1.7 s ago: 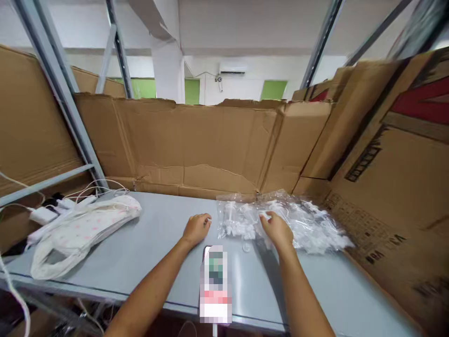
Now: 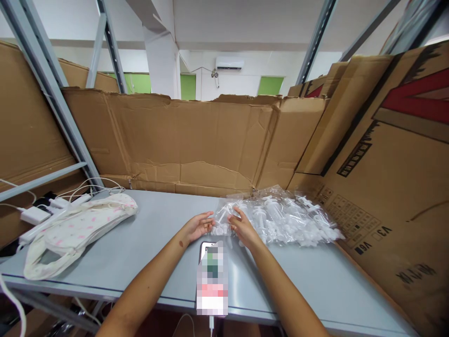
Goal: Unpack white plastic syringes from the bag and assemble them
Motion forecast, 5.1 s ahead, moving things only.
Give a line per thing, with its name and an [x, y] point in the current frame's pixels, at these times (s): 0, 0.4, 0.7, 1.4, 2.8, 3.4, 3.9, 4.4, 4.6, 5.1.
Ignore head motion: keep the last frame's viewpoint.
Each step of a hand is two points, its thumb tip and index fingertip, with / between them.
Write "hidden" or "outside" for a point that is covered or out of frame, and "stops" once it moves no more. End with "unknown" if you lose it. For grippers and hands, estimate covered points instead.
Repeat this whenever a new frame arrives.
clear plastic bag: [224, 215] [225, 211] [223, 206] [215, 208] [226, 200] [227, 201] [223, 207] [217, 208] [218, 208] [223, 211]
white plastic syringe: [224, 214] [223, 210] [220, 205] [213, 213] [230, 205] [227, 205] [224, 211] [223, 212] [224, 213] [224, 217]
bunch of small white syringe tips: [221, 229] [221, 228] [223, 228] [230, 226] [248, 211] stops
left hand: [211, 215]/[214, 214] [209, 213]/[212, 211] [205, 207]/[206, 204] [197, 202]/[200, 199] [201, 206]/[204, 204] [191, 200]/[189, 201] [199, 208]/[199, 199] [187, 199]/[186, 202] [184, 198]/[180, 197] [196, 206]/[197, 204]
right hand: [229, 215]/[233, 206] [226, 220]/[227, 208] [232, 217]/[231, 201] [246, 205]/[248, 199] [246, 207]/[248, 205] [244, 208]/[243, 203] [240, 211]/[238, 205] stops

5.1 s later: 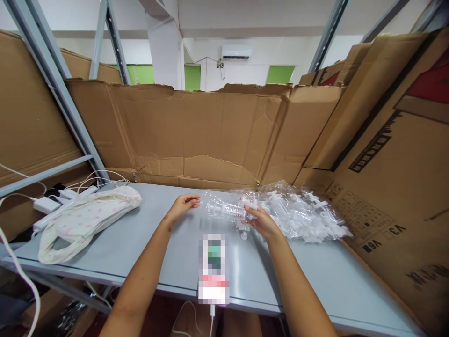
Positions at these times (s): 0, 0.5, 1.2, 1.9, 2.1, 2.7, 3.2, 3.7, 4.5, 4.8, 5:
clear plastic bag: [226, 205] [226, 208] [223, 197] [229, 189] [233, 186] [233, 184] [233, 183] [232, 186] [230, 198] [228, 204] [232, 204]
white plastic syringe: [227, 211] [224, 213] [222, 198] [196, 185] [183, 186] [179, 204] [183, 205] [186, 204] [182, 207] stops
bunch of small white syringe tips: [250, 205] [246, 206] [251, 201] [253, 201] [255, 200] [258, 199] [257, 199] [255, 200] [253, 201] [248, 203] [244, 205]
left hand: [199, 200]/[200, 198] [203, 212]/[209, 207] [190, 191]/[191, 186] [164, 186]/[160, 182] [153, 194]/[147, 191] [164, 209]/[157, 211] [167, 220]/[169, 215] [184, 204]/[185, 198] [205, 190]/[209, 191] [208, 200]/[216, 200] [206, 198]/[213, 195]
right hand: [245, 207]/[243, 200] [241, 209]/[238, 201] [251, 204]/[250, 197] [255, 201]/[254, 197] [258, 200]/[257, 196] [258, 200]/[258, 199] [257, 200]/[258, 199] [257, 200]/[256, 199] [251, 203]/[250, 196] [252, 207]/[249, 194] [261, 205]/[256, 189]

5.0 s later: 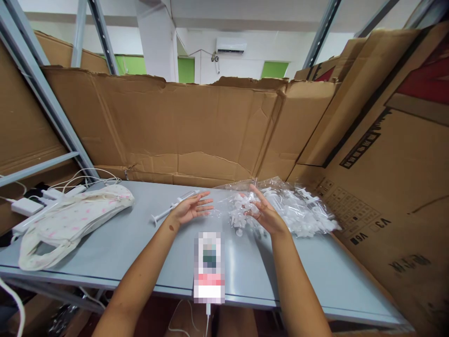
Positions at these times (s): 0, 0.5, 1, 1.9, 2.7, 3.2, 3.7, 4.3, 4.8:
clear plastic bag: [228, 201] [231, 192] [232, 192] [242, 183] [247, 182] [263, 184] [249, 180] [237, 187] [232, 190]
bunch of small white syringe tips: [240, 202] [218, 208] [218, 210] [215, 216] [213, 218] [212, 217] [209, 223] stops
left hand: [201, 196]/[209, 193] [203, 197]/[209, 193] [214, 207]/[218, 202] [212, 221]/[214, 207] [215, 224]/[218, 209] [216, 222]/[218, 209] [204, 197]/[205, 191] [212, 205]/[211, 209] [209, 201]/[206, 205]
right hand: [256, 203]/[252, 186] [242, 201]/[245, 186] [233, 203]/[238, 192] [241, 200]/[246, 186] [246, 197]/[247, 185] [267, 194]/[273, 185] [252, 196]/[249, 183] [245, 199]/[239, 189] [257, 194]/[254, 188]

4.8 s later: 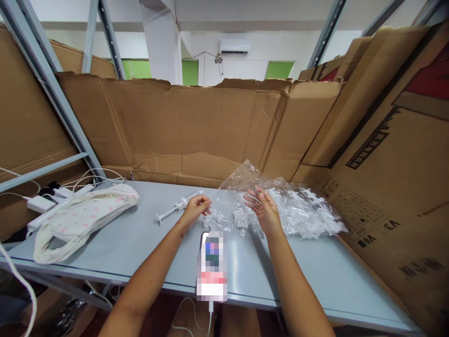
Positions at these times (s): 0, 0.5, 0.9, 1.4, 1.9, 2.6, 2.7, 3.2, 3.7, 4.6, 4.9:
clear plastic bag: [235, 190] [237, 191] [230, 212] [217, 228] [214, 232] [212, 229] [211, 226] [222, 201] [231, 192] [223, 177] [224, 177]
left hand: [212, 201]/[209, 204] [210, 199]/[209, 203] [215, 209]/[217, 208] [209, 197]/[207, 203] [209, 197]/[206, 199] [199, 191]/[201, 192] [196, 189]/[198, 191] [210, 200]/[208, 201] [212, 204]/[209, 207] [210, 200]/[208, 200] [211, 200]/[211, 199]
right hand: [260, 194]/[257, 188] [266, 194]/[267, 186] [260, 194]/[259, 194] [236, 203]/[233, 206] [233, 206]/[232, 208] [232, 208]/[229, 204] [230, 212]/[226, 204] [235, 204]/[235, 203] [249, 198]/[247, 194] [231, 209]/[228, 201] [233, 205]/[234, 205]

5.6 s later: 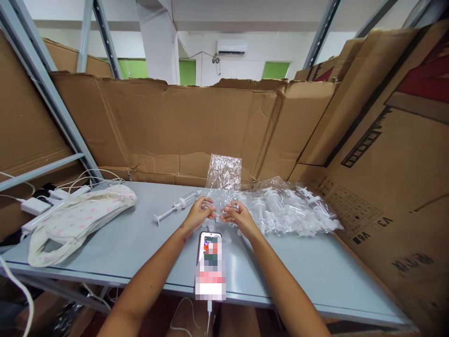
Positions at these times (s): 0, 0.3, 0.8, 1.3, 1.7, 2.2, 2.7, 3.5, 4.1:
clear plastic bag: [223, 184] [227, 180] [224, 182] [172, 172] [148, 206] [161, 203] stops
white plastic syringe: [178, 206] [178, 206] [178, 206] [178, 206] [178, 206] [181, 203] [189, 199] [237, 191] [245, 192]
left hand: [217, 207]/[212, 203] [212, 202]/[212, 201] [208, 199]/[210, 200] [155, 197]/[155, 191] [139, 211]/[137, 208] [182, 207]/[179, 200] [194, 202]/[189, 198] [181, 199]/[176, 186] [182, 203]/[180, 194]
right hand: [226, 208]/[228, 207] [228, 205]/[229, 206] [231, 202]/[227, 204] [228, 207]/[227, 202] [229, 206]/[226, 204] [229, 206]/[225, 206] [228, 207]/[225, 202] [235, 203]/[240, 191] [237, 202]/[239, 194]

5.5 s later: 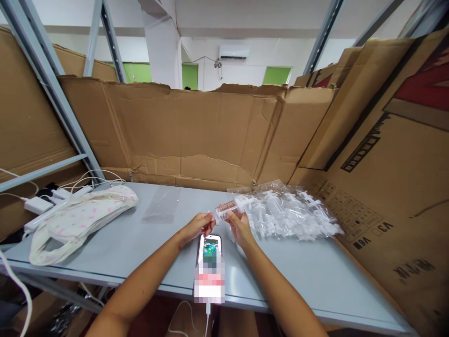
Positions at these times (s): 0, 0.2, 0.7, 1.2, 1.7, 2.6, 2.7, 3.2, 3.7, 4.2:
left hand: [212, 213]/[212, 228] [210, 210]/[211, 230] [214, 218]/[212, 213] [212, 215]/[216, 230] [217, 218]/[215, 218] [211, 211]/[213, 224] [214, 215]/[214, 213] [210, 209]/[212, 225] [205, 219]/[210, 214] [211, 224]/[214, 218]
right hand: [228, 212]/[227, 206] [226, 215]/[227, 205] [228, 210]/[229, 206] [228, 216]/[225, 207] [229, 210]/[230, 205] [228, 210]/[227, 206] [228, 209]/[229, 205] [230, 208]/[230, 204] [234, 206]/[234, 203] [234, 206]/[235, 202]

